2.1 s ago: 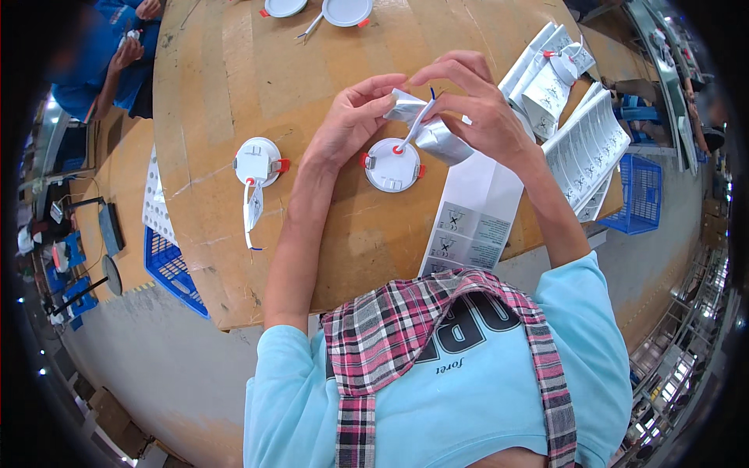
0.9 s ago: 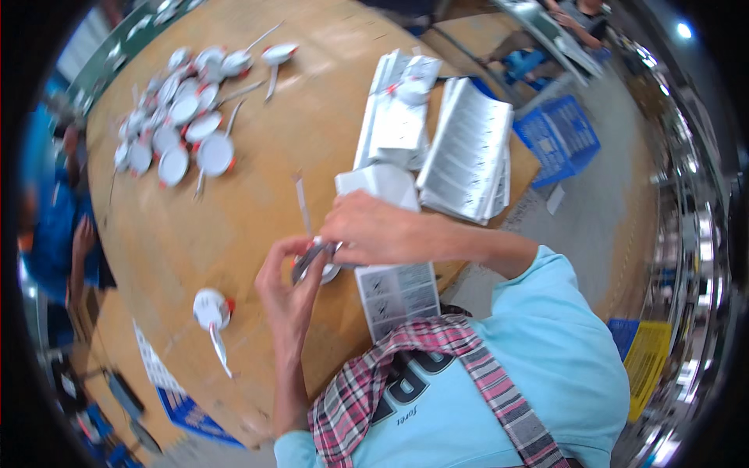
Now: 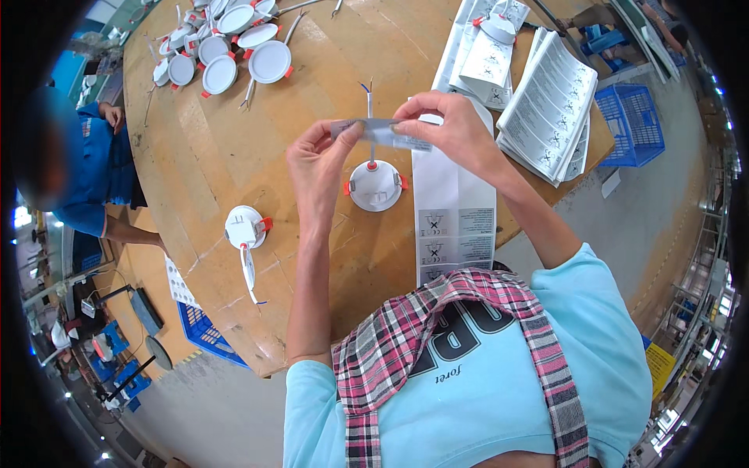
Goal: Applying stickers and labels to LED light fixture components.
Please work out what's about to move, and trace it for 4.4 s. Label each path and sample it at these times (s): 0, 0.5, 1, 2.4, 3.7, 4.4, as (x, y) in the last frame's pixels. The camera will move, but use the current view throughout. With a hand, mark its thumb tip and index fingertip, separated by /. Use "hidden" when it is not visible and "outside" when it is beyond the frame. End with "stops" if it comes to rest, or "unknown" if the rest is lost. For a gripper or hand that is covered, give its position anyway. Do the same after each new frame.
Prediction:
left hand: (357, 127)/(354, 127) (344, 115)/(348, 113) (345, 115)/(349, 112) (332, 113)/(330, 105) (372, 117)/(384, 108) (342, 104)/(348, 93)
right hand: (400, 128)/(401, 122) (389, 115)/(385, 112) (389, 113)/(383, 107) (396, 119)/(400, 117) (401, 129)/(406, 121) (402, 117)/(408, 109)

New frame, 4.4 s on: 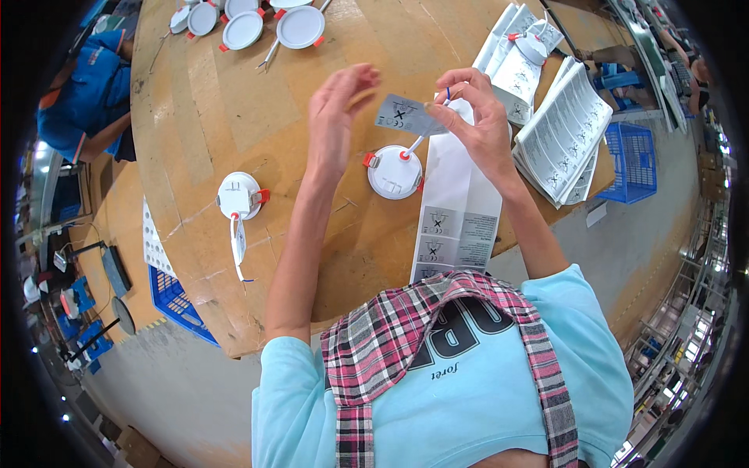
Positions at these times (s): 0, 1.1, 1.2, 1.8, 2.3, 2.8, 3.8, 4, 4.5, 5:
white round LED downlight with red clips and cable: (394, 172) (376, 172) (376, 172) (376, 172) (376, 172) (376, 172) (367, 178) (368, 178) (362, 178) (354, 183)
silver printed sticker label: (410, 116) (416, 151) (409, 167) (394, 166) (381, 115) (375, 113) (373, 117) (376, 116) (380, 114) (369, 133)
left hand: (372, 85)/(379, 75) (354, 171)/(317, 109) (389, 187)/(342, 118) (374, 160)/(369, 159) (358, 109)/(359, 106) (353, 108)/(353, 108) (354, 106)/(355, 108) (358, 107)/(360, 109) (309, 97)/(308, 90) (393, 114)/(407, 104)
right hand: (431, 111)/(438, 105) (428, 152)/(413, 95) (421, 162)/(403, 103) (414, 155)/(406, 97) (403, 118)/(407, 115) (397, 115)/(398, 110) (395, 117)/(392, 101) (407, 113)/(407, 94) (386, 116)/(401, 109) (382, 129)/(387, 118)

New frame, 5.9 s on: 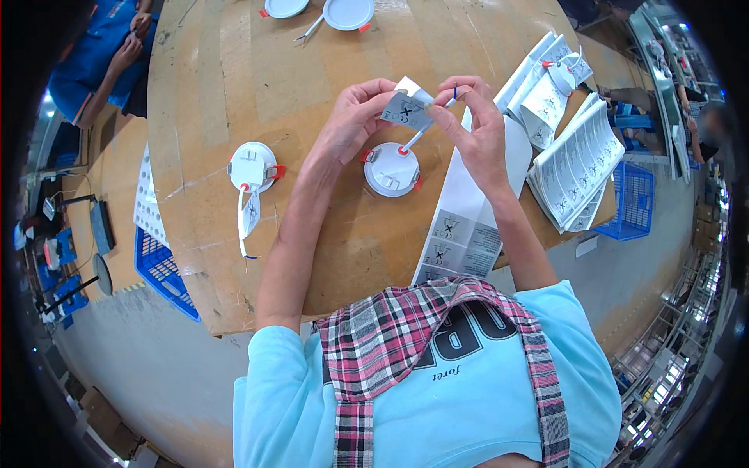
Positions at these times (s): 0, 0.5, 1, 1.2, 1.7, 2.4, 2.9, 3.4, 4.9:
white round LED downlight with red clips and cable: (392, 170) (392, 167) (392, 166) (391, 166) (391, 166) (389, 165) (389, 167) (390, 162) (407, 165)
left hand: (395, 91)/(405, 95) (393, 93)/(402, 93) (390, 92)/(400, 90) (391, 91)/(400, 92) (389, 94)/(398, 91) (395, 92)/(393, 95) (395, 90)/(392, 87) (377, 86)/(379, 89) (374, 93)/(385, 97)
right hand: (430, 112)/(437, 106) (431, 101)/(436, 101) (431, 98)/(436, 100) (431, 98)/(436, 100) (430, 98)/(434, 98) (426, 98)/(432, 102) (422, 99)/(428, 103) (413, 106)/(421, 90) (428, 97)/(419, 111)

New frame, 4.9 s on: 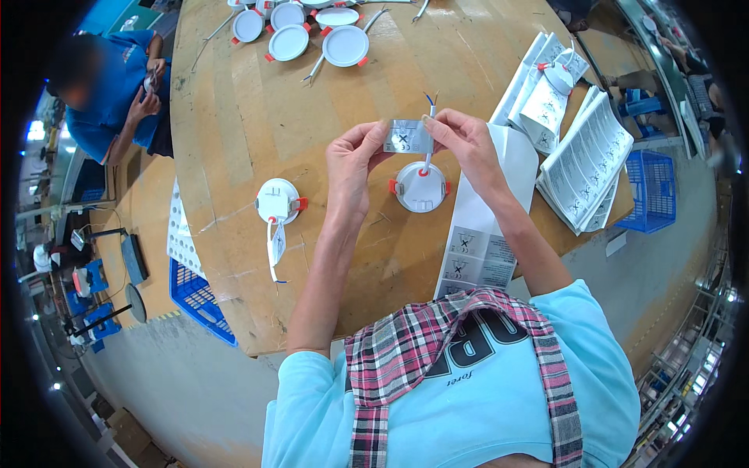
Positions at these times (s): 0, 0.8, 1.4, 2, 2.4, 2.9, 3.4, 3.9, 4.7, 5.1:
white round LED downlight with red clips and cable: (420, 187) (405, 203) (397, 174) stops
silver printed sticker label: (406, 137) (389, 146) (384, 119) stops
white round LED downlight with red clips and tagged cable: (277, 201) (277, 201) (277, 201) (318, 193) (342, 208) (389, 257) (395, 262) (396, 267) (386, 276) (387, 278)
left hand: (379, 124)/(391, 126) (374, 141)/(383, 139) (277, 275)/(275, 249) (323, 214)/(316, 200) (361, 220)/(341, 204) (356, 210)/(359, 210) (355, 215)/(366, 213) (363, 232)/(369, 216) (386, 206)/(382, 204) (385, 208)/(382, 209)
right hand: (428, 122)/(423, 136) (407, 132)/(404, 144) (408, 156)/(401, 148) (384, 218)/(380, 214) (370, 205)/(365, 202) (377, 209)/(386, 227) (387, 207)/(392, 212) (391, 210)/(395, 218) (417, 220)/(410, 211) (414, 220)/(407, 214)

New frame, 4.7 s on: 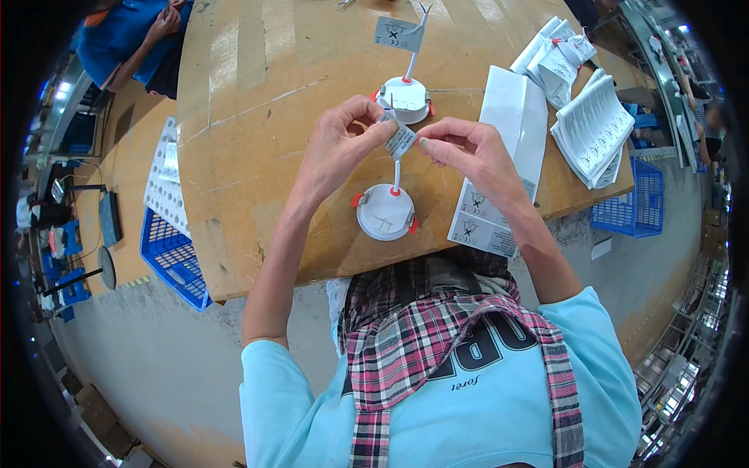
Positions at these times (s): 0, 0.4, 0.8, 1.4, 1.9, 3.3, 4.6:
white round LED downlight with red clips and tagged cable: (385, 212) (388, 213) (391, 212) (391, 214) (389, 215) (366, 222) (363, 217)
left hand: (391, 127)/(384, 129) (390, 128)/(385, 133) (386, 165)/(380, 152) (370, 169)/(369, 156) (359, 179)/(360, 169) (316, 187)/(285, 153) (344, 154)/(346, 153)
right hand: (428, 146)/(419, 139) (425, 145)/(416, 141) (409, 147)/(404, 146) (395, 160)/(388, 159) (381, 168)/(375, 171) (548, 283)/(533, 243) (366, 140)/(364, 135)

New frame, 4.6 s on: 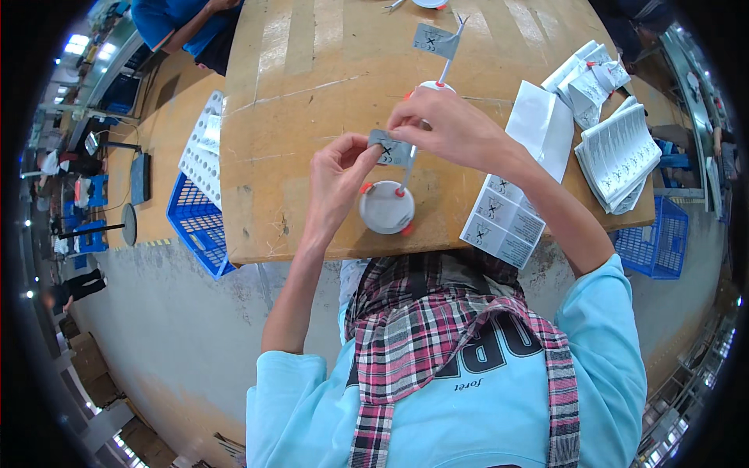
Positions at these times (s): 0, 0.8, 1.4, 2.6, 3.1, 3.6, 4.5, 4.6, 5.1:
white round LED downlight with red clips and tagged cable: (386, 207) (391, 185) (392, 183) (398, 182) (397, 180) (398, 182) (404, 180) stops
left hand: (377, 146)/(379, 146) (425, 147)/(423, 149) (428, 148)/(424, 134) (414, 150)/(420, 146) (420, 151)/(419, 140) (420, 149)/(421, 142) (428, 151)/(429, 141) (428, 150)/(429, 142) (421, 147)/(421, 140)
right hand: (399, 135)/(398, 131) (448, 137)/(444, 142) (446, 146)/(444, 150) (452, 131)/(446, 141) (446, 143)/(440, 140) (446, 141)/(442, 144) (448, 146)/(446, 147) (446, 144)/(442, 149) (451, 139)/(442, 135)

